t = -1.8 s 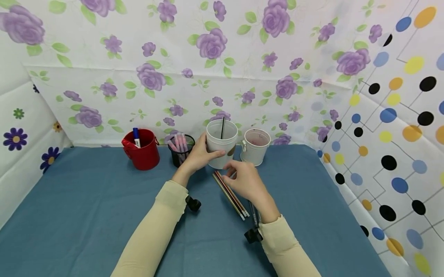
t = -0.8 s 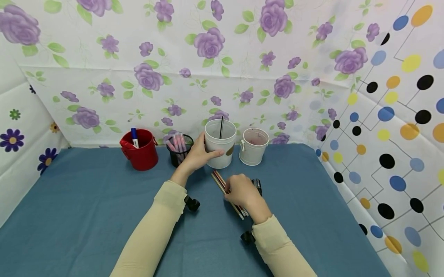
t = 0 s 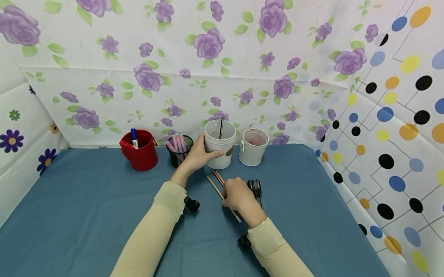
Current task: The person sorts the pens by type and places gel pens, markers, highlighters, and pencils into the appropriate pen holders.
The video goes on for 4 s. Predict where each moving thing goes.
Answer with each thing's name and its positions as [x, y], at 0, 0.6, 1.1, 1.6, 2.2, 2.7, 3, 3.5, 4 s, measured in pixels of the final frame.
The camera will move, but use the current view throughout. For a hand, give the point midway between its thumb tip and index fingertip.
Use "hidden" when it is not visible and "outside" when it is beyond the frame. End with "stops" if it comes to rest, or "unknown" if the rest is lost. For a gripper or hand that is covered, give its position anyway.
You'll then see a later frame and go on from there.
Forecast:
tan wooden pencil: [223, 199] [227, 189] [233, 178] [234, 164] [237, 152] [236, 144] [237, 122] [230, 104] [223, 113]
right hand: [222, 199] [226, 192] [232, 181] [232, 166] [234, 158] [232, 150] [233, 129] [225, 115] [221, 122]

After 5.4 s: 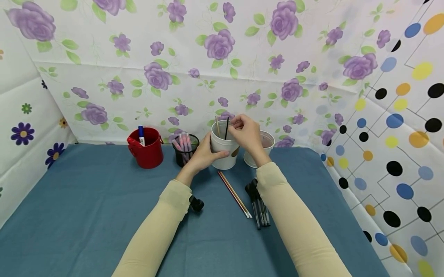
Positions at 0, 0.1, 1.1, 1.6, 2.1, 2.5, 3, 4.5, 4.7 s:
right hand: [229, 126] [229, 125] [226, 154] [227, 171] [228, 178] [228, 185] [229, 192] [229, 195] [233, 191]

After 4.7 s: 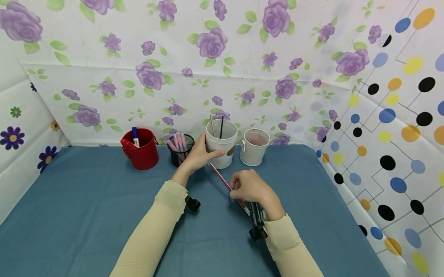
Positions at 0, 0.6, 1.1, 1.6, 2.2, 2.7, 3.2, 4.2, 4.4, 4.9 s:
red pencil: [230, 189] [232, 177] [233, 161] [238, 152] [240, 131] [238, 105] [230, 109] [218, 128] stops
right hand: [229, 190] [232, 180] [232, 167] [235, 158] [235, 139] [233, 115] [227, 118] [226, 124] [224, 125] [226, 131]

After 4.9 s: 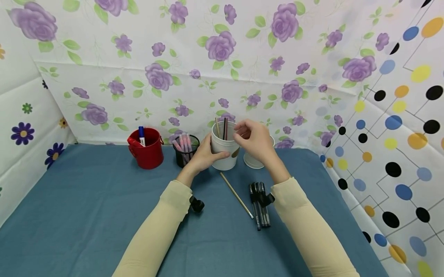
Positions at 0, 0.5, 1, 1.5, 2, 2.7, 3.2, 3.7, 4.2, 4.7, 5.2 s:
yellow wooden pencil: [237, 195] [237, 195] [237, 195] [237, 195] [235, 195] [234, 194] [236, 188] [238, 168] [246, 130] [248, 108] [243, 105]
right hand: [232, 133] [231, 154] [232, 176] [232, 190] [233, 194] [231, 195] [233, 189] [235, 168] [242, 136] [243, 117] [239, 113]

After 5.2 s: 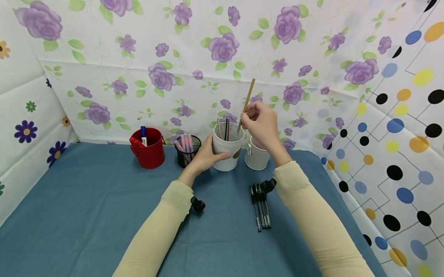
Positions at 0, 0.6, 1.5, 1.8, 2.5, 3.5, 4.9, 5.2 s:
yellow wooden pencil: [246, 106] [240, 114] [228, 131] stops
left hand: [222, 141] [222, 140] [222, 141] [223, 142] [221, 140] [219, 135] [232, 128] [242, 135]
right hand: [241, 114] [237, 122] [238, 124] [245, 125] [257, 140] [266, 164] [273, 165] [273, 165]

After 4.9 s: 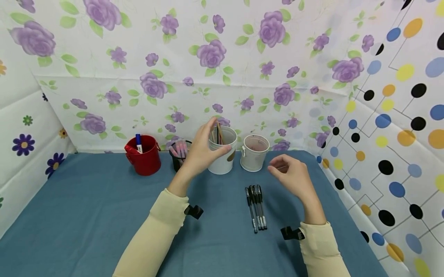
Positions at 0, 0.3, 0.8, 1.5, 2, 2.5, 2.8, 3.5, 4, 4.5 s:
black gel pen: [250, 210] [250, 210] [250, 210] [250, 210] [250, 210] [250, 210] [250, 210] [250, 210] [250, 210] [258, 202]
left hand: [222, 131] [232, 138] [248, 152] stops
right hand: [266, 166] [266, 166] [268, 168] [269, 170] [264, 174] [255, 186] [250, 194] [247, 203] [245, 204] [251, 197]

